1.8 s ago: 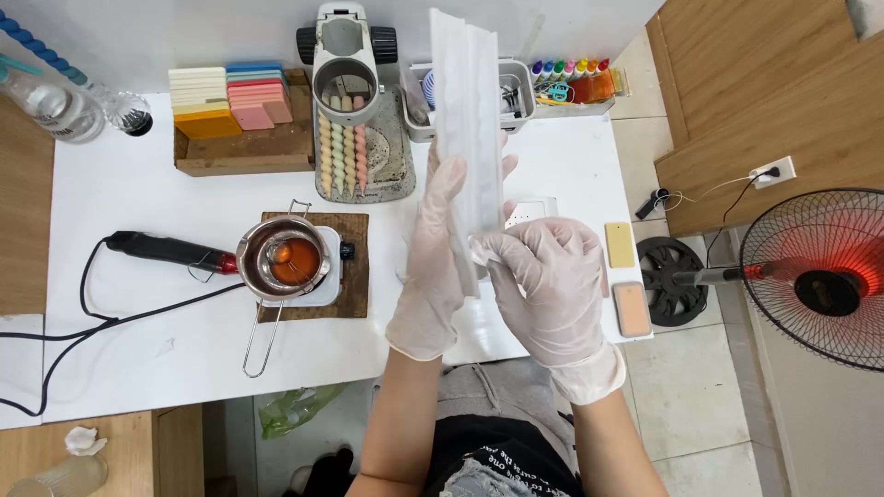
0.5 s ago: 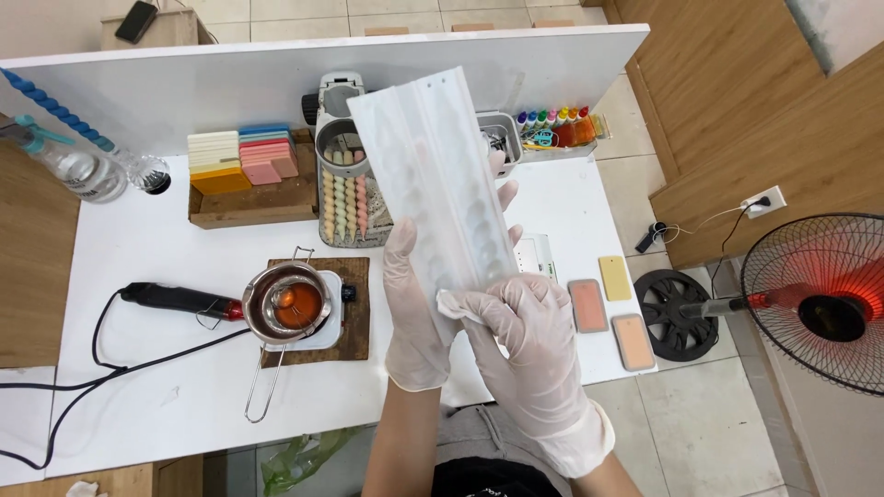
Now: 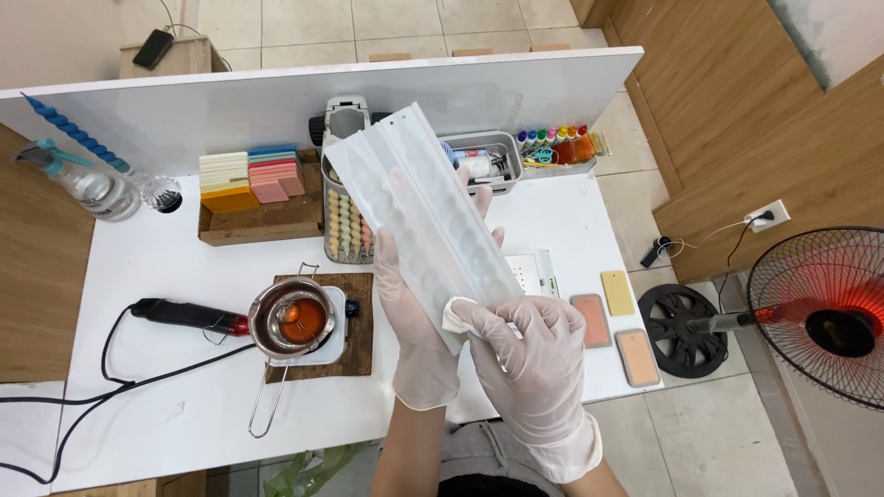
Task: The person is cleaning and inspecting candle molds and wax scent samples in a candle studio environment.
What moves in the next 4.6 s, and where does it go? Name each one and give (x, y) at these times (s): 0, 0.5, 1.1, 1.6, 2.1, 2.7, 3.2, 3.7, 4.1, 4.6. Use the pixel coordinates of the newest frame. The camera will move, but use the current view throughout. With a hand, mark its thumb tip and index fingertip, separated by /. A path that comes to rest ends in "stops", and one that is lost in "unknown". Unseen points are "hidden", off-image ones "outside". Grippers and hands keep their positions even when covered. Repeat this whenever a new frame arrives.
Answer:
translucent white silicone candle mold: (425, 221) (386, 219) (381, 224) (382, 220) (406, 211) (436, 213) (444, 218) (424, 212) (391, 220) (412, 212)
folded white cleaning wipe: (457, 315) (463, 319) (447, 331) (446, 334) (447, 316) (459, 311) (461, 328) (449, 341) (444, 351) (451, 362)
left hand: (381, 229)/(413, 170) (329, 237)/(369, 159) (338, 244)/(355, 169) (347, 243)/(368, 174) (379, 221)/(408, 174) (407, 227)/(469, 193) (393, 221)/(459, 164) (370, 223)/(431, 165) (325, 237)/(393, 155) (324, 218)/(416, 153)
right hand: (479, 334)/(462, 304) (465, 339)/(456, 312) (465, 356)/(446, 326) (458, 345)/(440, 322) (461, 331)/(439, 311) (484, 308)/(454, 300) (475, 323)/(459, 313) (464, 338)/(442, 325) (463, 372)/(442, 337) (483, 384)/(447, 360)

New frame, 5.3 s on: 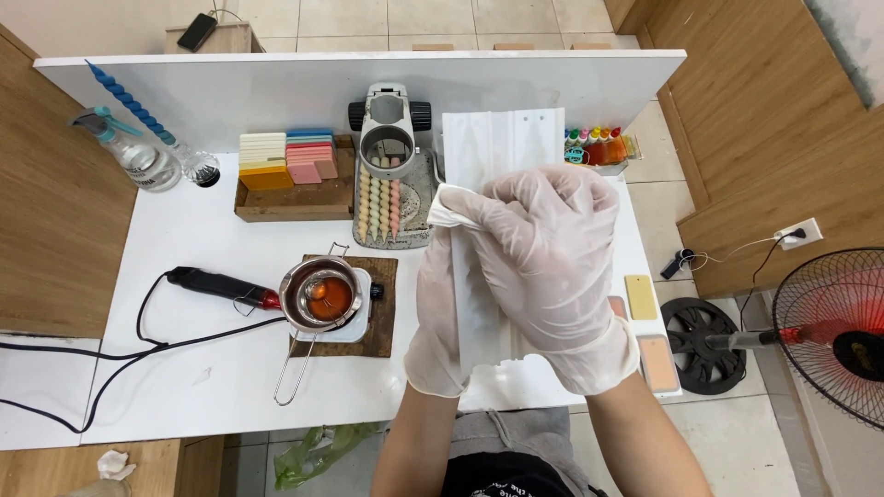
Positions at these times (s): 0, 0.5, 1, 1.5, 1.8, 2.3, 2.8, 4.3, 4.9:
translucent white silicone candle mold: (486, 242) (489, 250) (484, 237) (494, 253) (495, 253) (474, 246) (459, 253) (475, 253) (493, 251)
folded white cleaning wipe: (447, 208) (459, 220) (455, 291) (524, 204) (505, 173) (480, 299) (497, 361) (575, 243) (547, 256)
left hand: (442, 218)/(503, 199) (439, 223)/(485, 208) (433, 198)/(514, 171) (452, 231)/(523, 205) (447, 264)/(489, 246) (432, 230)/(493, 189) (409, 227)/(473, 168) (447, 259)/(476, 176) (490, 297)/(496, 235)
right hand: (463, 228)/(443, 196) (485, 237)/(455, 208) (483, 296)/(455, 277) (530, 220)/(511, 207) (516, 186)/(505, 175) (491, 323)/(476, 292) (513, 378)/(497, 348) (568, 253)/(576, 220) (538, 261)/(543, 230)

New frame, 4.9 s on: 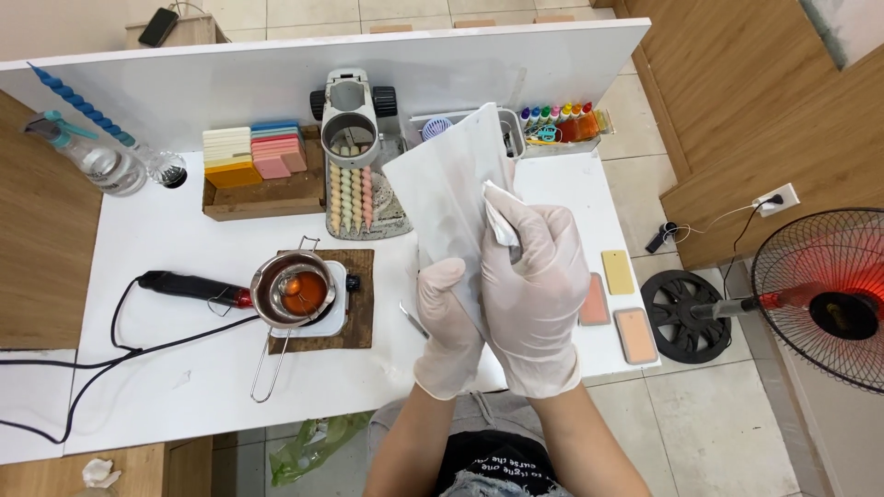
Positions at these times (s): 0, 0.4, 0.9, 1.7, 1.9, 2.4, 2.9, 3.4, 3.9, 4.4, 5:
translucent white silicone candle mold: (456, 221) (455, 225) (431, 221) (443, 228) (450, 226) (449, 236) (444, 241) (450, 243) (443, 255) (438, 271) (509, 255)
folded white cleaning wipe: (500, 218) (497, 219) (532, 200) (505, 183) (473, 178) (500, 153) (489, 200) (503, 156) (510, 188) (485, 222) (590, 192)
left hand: (454, 266)/(460, 206) (450, 268)/(456, 204) (406, 226)/(431, 138) (427, 226)/(451, 169) (437, 231)/(449, 177) (425, 232)/(465, 166) (420, 240)/(455, 191) (414, 236)/(463, 181) (403, 243)/(448, 186) (412, 266)/(438, 148) (545, 282)/(519, 224)
right hand: (493, 224)/(493, 191) (497, 228)/(490, 197) (521, 201)/(522, 175) (500, 178)/(503, 141) (479, 200)/(467, 157) (509, 152)/(493, 112) (489, 214)/(482, 182) (500, 162)/(493, 121) (495, 198)/(483, 156) (486, 236)/(464, 195) (576, 202)/(564, 173)

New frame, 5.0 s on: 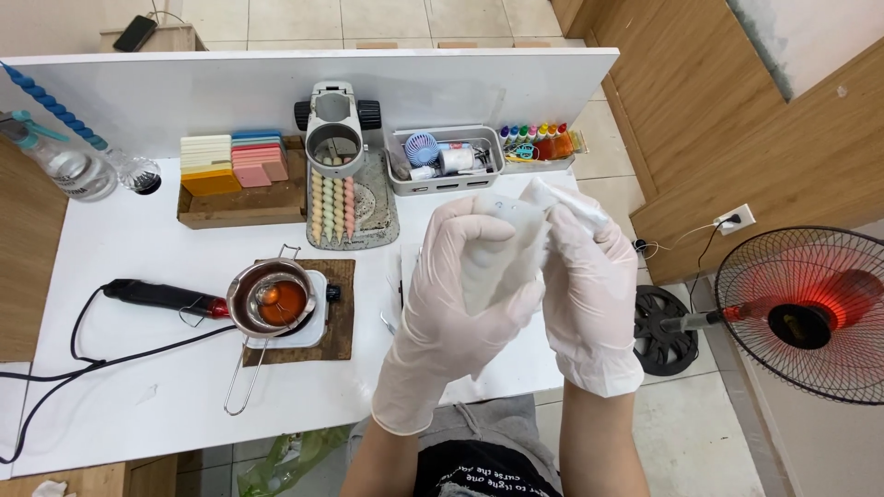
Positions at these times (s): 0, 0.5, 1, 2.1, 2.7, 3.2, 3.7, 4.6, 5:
translucent white silicone candle mold: (495, 262) (481, 254) (481, 258) (495, 283) (489, 280) (483, 275) (481, 289) (471, 293) (461, 281)
folded white cleaning wipe: (569, 204) (502, 238) (528, 218) (570, 235) (579, 213) (551, 217) (548, 236) (538, 220) (528, 241)
left hand: (529, 288)/(505, 232) (484, 240)/(467, 192) (497, 259)/(496, 227) (495, 245)/(485, 197) (488, 246)/(497, 226) (482, 242)/(490, 215) (474, 242)/(482, 221) (460, 244)/(466, 231) (443, 227)/(451, 209)
right hand: (557, 213)/(545, 186) (493, 242)/(501, 220) (514, 206)/(522, 192) (545, 226)/(555, 220) (549, 205)/(559, 199) (522, 211)/(532, 205) (517, 227)/(524, 220) (510, 210)/(516, 204) (513, 243)/(514, 229)

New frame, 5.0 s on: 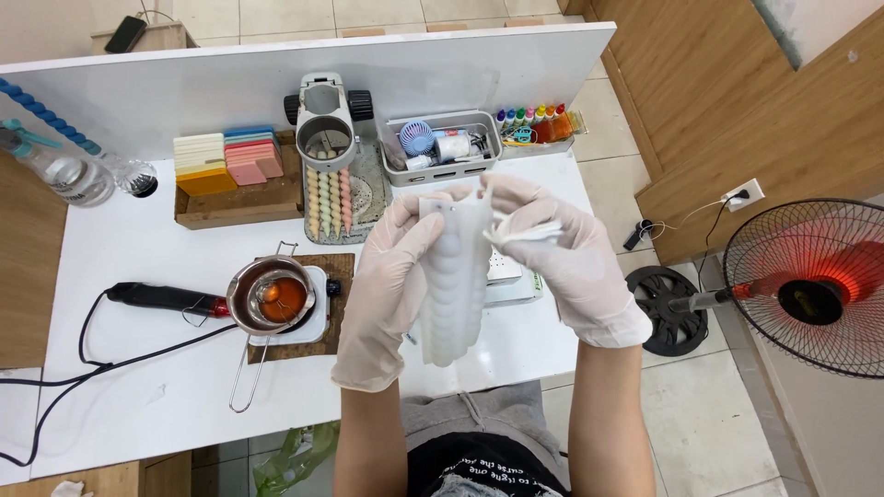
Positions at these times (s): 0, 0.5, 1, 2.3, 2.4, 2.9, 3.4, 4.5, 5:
translucent white silicone candle mold: (454, 273) (499, 243) (441, 220) (429, 245) (427, 244) (428, 235) (428, 222) (422, 225) (413, 226)
folded white cleaning wipe: (522, 231) (523, 168) (567, 190) (455, 213) (496, 199) (468, 211) (468, 205) (474, 225) (509, 217)
left hand: (434, 219)/(443, 200) (532, 291)/(486, 173) (415, 227)/(459, 157) (415, 261)/(458, 206) (406, 254)/(458, 183) (425, 258)/(451, 196) (424, 245)/(443, 170) (405, 238)/(436, 145) (384, 223)/(417, 142)
right hand: (506, 233)/(507, 218) (499, 175)/(502, 169) (569, 185)/(565, 177) (471, 208)/(463, 181) (495, 204)/(491, 177) (465, 217)/(459, 185) (464, 222)/(459, 192) (471, 235)/(470, 207) (495, 229)/(495, 208)

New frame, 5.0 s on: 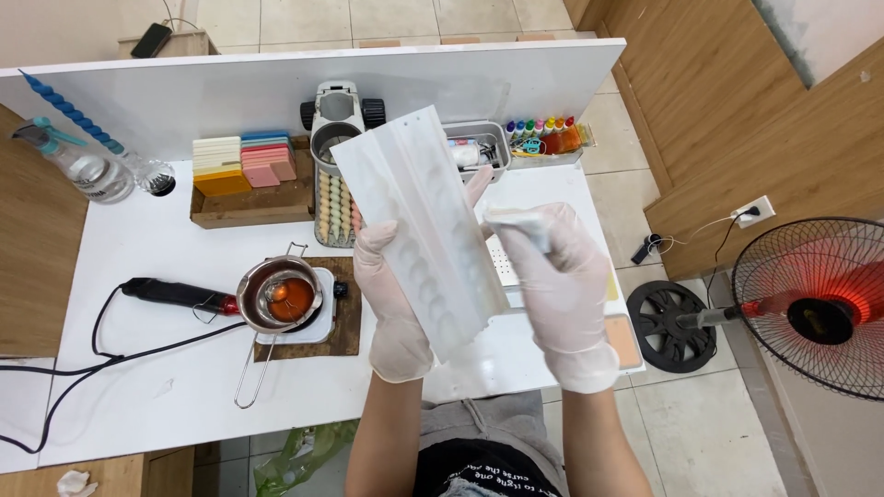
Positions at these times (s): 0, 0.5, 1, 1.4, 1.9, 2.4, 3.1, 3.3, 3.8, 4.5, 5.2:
translucent white silicone candle mold: (421, 231) (413, 237) (404, 249) (421, 238) (412, 209) (391, 197) (372, 208) (352, 205) (358, 209) (388, 198) (383, 192)
folded white cleaning wipe: (517, 225) (497, 242) (467, 273) (495, 240) (464, 249) (461, 254) (459, 288) (500, 266) (451, 292) (496, 259) hidden
left hand: (393, 227)/(428, 148) (371, 232)/(410, 153) (361, 235)/(398, 159) (379, 212)/(420, 181) (411, 229)/(433, 167) (398, 233)/(431, 169) (357, 228)/(384, 153) (324, 224)/(346, 142) (328, 225)/(341, 149) (324, 200)/(381, 156) (378, 213)/(406, 163)
right hand: (502, 237)/(503, 216) (488, 254)/(479, 258) (469, 281)/(462, 273) (488, 243)/(479, 238) (462, 256)/(463, 246) (460, 264)/(452, 245) (455, 286)/(456, 275) (480, 279)/(474, 271) (453, 298)/(441, 278) (502, 267)/(505, 236) (471, 284)/(465, 265)

